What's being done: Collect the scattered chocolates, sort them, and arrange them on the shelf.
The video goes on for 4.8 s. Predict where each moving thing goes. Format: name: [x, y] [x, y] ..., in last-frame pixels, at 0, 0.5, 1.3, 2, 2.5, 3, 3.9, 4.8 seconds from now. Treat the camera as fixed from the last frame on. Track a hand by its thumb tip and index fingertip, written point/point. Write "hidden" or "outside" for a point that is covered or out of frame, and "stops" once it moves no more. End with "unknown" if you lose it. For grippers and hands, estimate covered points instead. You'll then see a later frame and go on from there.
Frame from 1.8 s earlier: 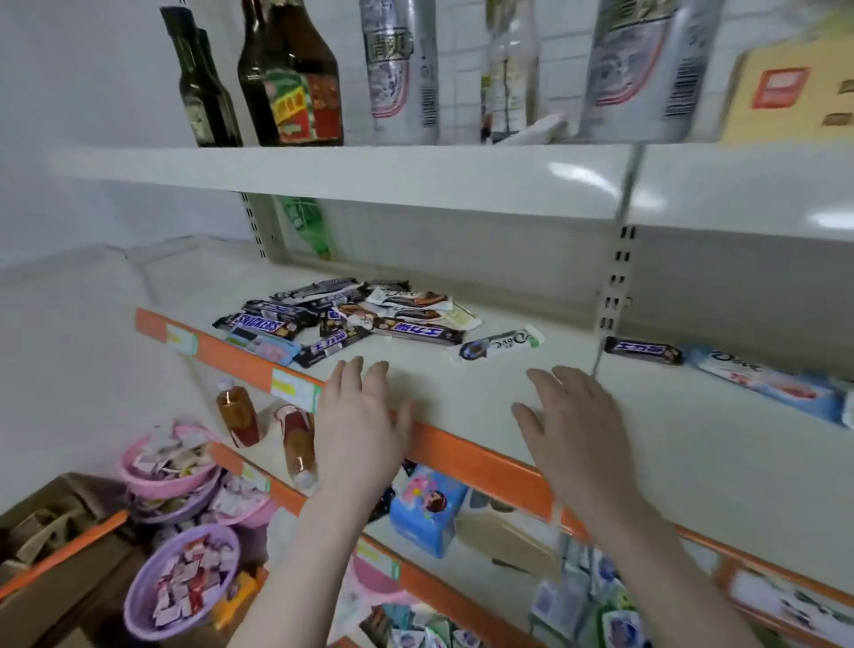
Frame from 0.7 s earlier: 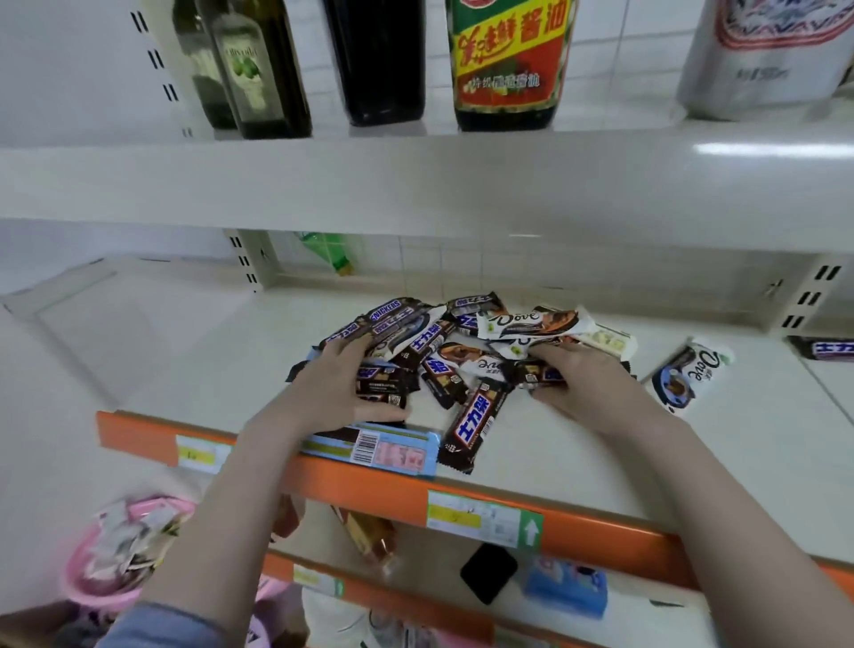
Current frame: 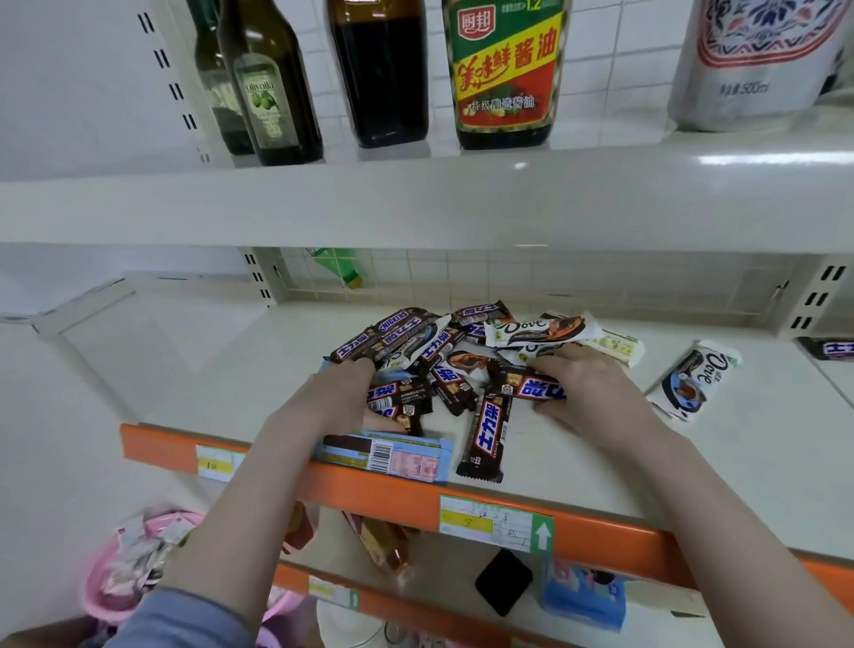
brown Snickers bar: [534, 386] [529, 390] [615, 384] outside outside outside hidden hidden
bunch of brown Snickers bars: [394, 399] [394, 399] [489, 349] outside outside hidden hidden hidden
left hand: [406, 428]/[373, 389] [391, 423]/[381, 388] [497, 357]/[474, 314] [771, 492]/[769, 414] outside outside outside outside
right hand: [532, 397]/[522, 350] [525, 400]/[519, 356] [617, 387]/[611, 374] outside outside outside unknown

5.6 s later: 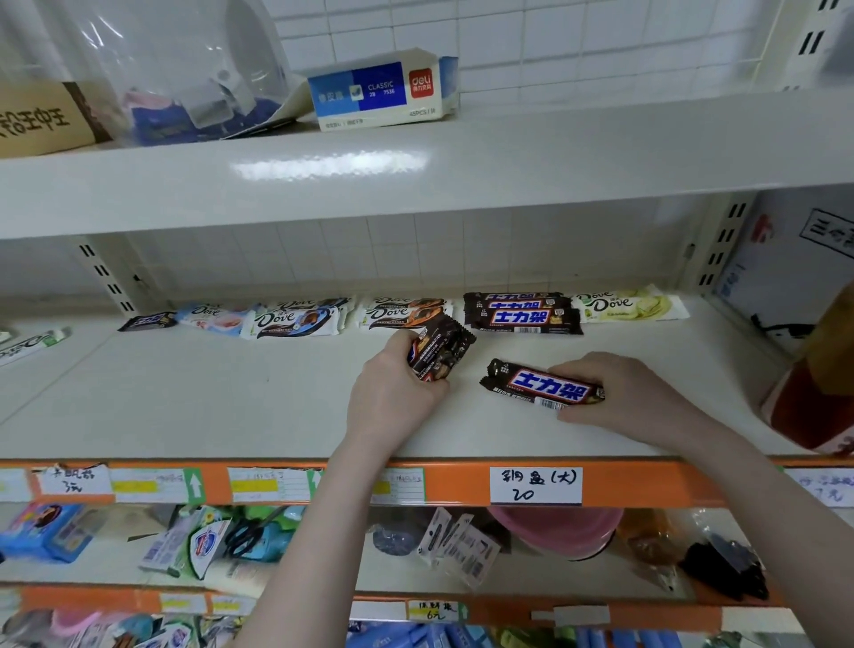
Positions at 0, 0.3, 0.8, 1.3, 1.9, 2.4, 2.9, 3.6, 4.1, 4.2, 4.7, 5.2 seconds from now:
brown Snickers bar: [544, 387] [525, 336] [519, 332] stops
brown Snickers bar: hidden hidden hidden [391, 362] [65, 389] [167, 380] [471, 387] [514, 361] [523, 335] [524, 333] [510, 328] [510, 328]
bunch of brown Snickers bars: [432, 355] [420, 353] [407, 365] [382, 382] [176, 400] [216, 397] [365, 392] [394, 389] [402, 394] [402, 394] [410, 387] [399, 379]
left hand: [445, 374]/[426, 353] [436, 370]/[422, 349] [431, 365]/[418, 344] [416, 347]/[412, 340] [213, 361]/[207, 358] [258, 368]/[254, 359] [412, 354]/[405, 350] [442, 357]/[428, 352] [443, 369]/[434, 360] [443, 369]/[434, 361] [442, 344]/[436, 353] [433, 333]/[429, 338]
right hand: [553, 408]/[541, 368] [542, 346]/[533, 315] [537, 341]/[533, 311] [423, 369]/[417, 354] [296, 385]/[277, 376] [348, 386]/[354, 363] [526, 374]/[523, 353] [534, 381]/[523, 350] [556, 357]/[547, 331] [558, 353]/[548, 324] [492, 359]/[487, 338] [451, 393]/[443, 364]

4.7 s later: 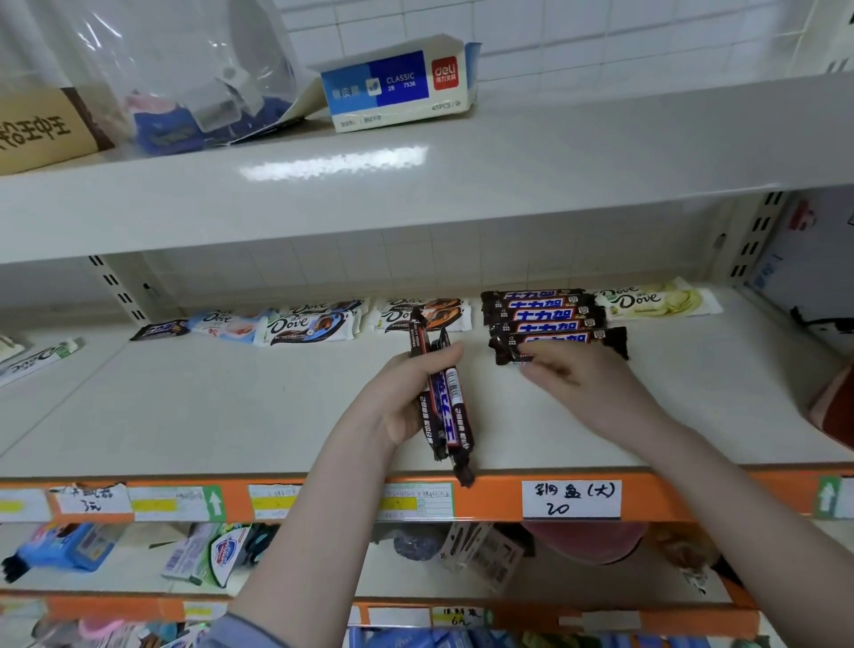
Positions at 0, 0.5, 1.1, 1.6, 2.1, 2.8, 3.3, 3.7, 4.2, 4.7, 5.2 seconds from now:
brown Snickers bar: [451, 401] [467, 395] [505, 357] [525, 340] [572, 316] [550, 354] [549, 355] [558, 352] stops
bunch of brown Snickers bars: [434, 397] [420, 388] [410, 386] [421, 390] [419, 394] [422, 397] [443, 382] [477, 376] [516, 388] [548, 359] [544, 391]
left hand: [465, 350]/[460, 360] [457, 340]/[451, 344] [446, 338]/[441, 344] [469, 375]/[458, 371] [442, 370]/[453, 359] [415, 321]/[444, 358] [416, 309]/[462, 337] [460, 326]/[463, 335] [483, 359]/[460, 369] [524, 390]/[526, 376] [509, 392]/[515, 382]
right hand: [519, 365]/[512, 342] [478, 403]/[468, 372] [517, 363]/[502, 347] [537, 340]/[550, 320] [567, 310]/[559, 302] [546, 343]/[533, 334] [530, 352]/[519, 337] [491, 393]/[482, 354] [526, 406]/[516, 364] [539, 372]/[533, 355] [569, 389]/[564, 376]

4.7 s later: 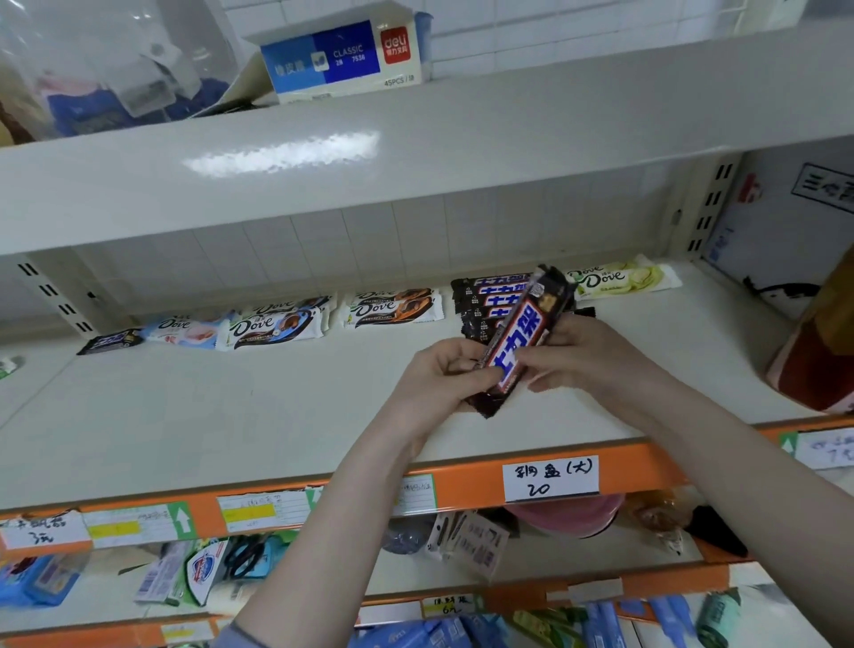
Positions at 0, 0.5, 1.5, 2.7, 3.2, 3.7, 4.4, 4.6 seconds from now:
bunch of brown Snickers bars: [520, 341] [517, 374] [523, 355] [546, 356] stops
left hand: [499, 375]/[500, 361] [484, 378]/[490, 367] [464, 384]/[449, 365] [270, 465]/[248, 448] outside outside outside outside
right hand: [513, 355]/[505, 339] [543, 370]/[537, 358] [558, 329]/[541, 309] [383, 443]/[397, 417] outside outside outside outside

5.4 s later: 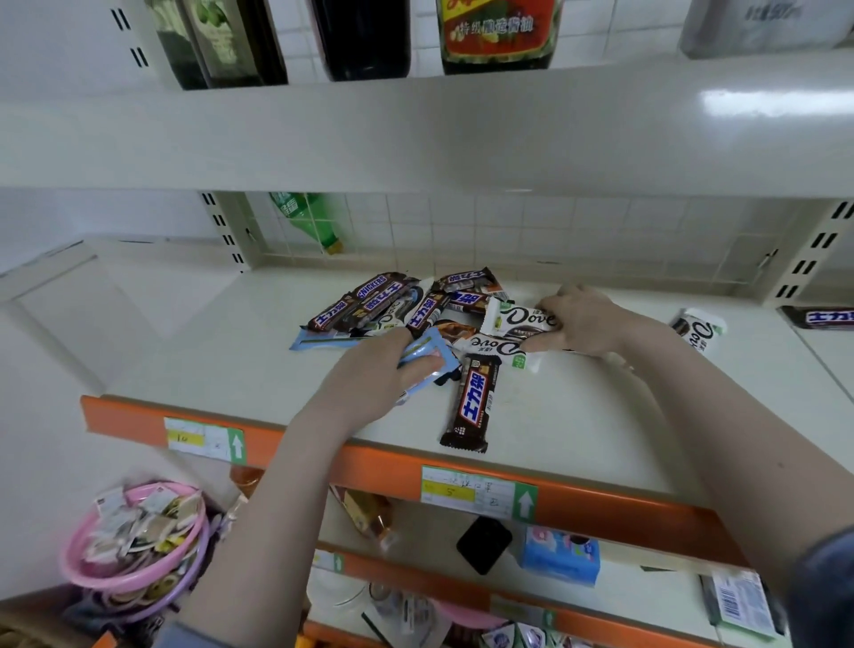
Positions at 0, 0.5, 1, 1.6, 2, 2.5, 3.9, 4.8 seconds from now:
light blue Dove bar: [420, 363] [429, 367] [454, 335] outside outside outside outside outside
white and brown Dove bar: [531, 319] [535, 315] [618, 333] outside outside outside outside outside
cream Dove bar: [633, 328] [652, 338] [629, 337] [605, 337] stops
left hand: [440, 353]/[399, 367] [447, 356]/[433, 360] [461, 353]/[452, 324] outside/[847, 397] outside outside outside outside
right hand: [519, 343]/[536, 320] [518, 329]/[536, 301] [574, 331]/[605, 305] outside outside outside outside outside

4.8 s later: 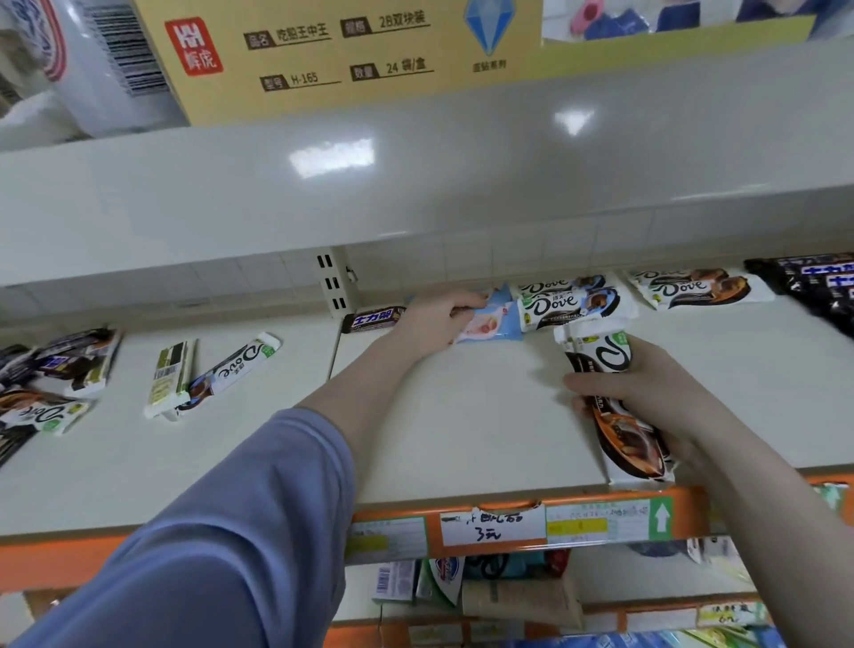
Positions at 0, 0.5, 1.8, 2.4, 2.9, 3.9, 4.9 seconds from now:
light blue Dove bar: [478, 319] [472, 320] [461, 328] stops
white and brown Dove bar: [621, 405] [612, 402] [711, 397] [776, 371] [803, 317] [726, 302] [818, 299]
white and brown Dove bar: hidden [578, 378] [779, 389] outside outside outside [844, 347]
left hand: [463, 310]/[478, 303] [462, 325]/[464, 319] [669, 343]/[676, 328] [697, 354]/[704, 322] [741, 321]/[747, 308] [689, 302]/[672, 296] [806, 376]/[806, 362]
right hand: [563, 381]/[571, 365] [570, 361]/[571, 351] [705, 368]/[700, 353] [787, 373]/[774, 351] outside outside outside

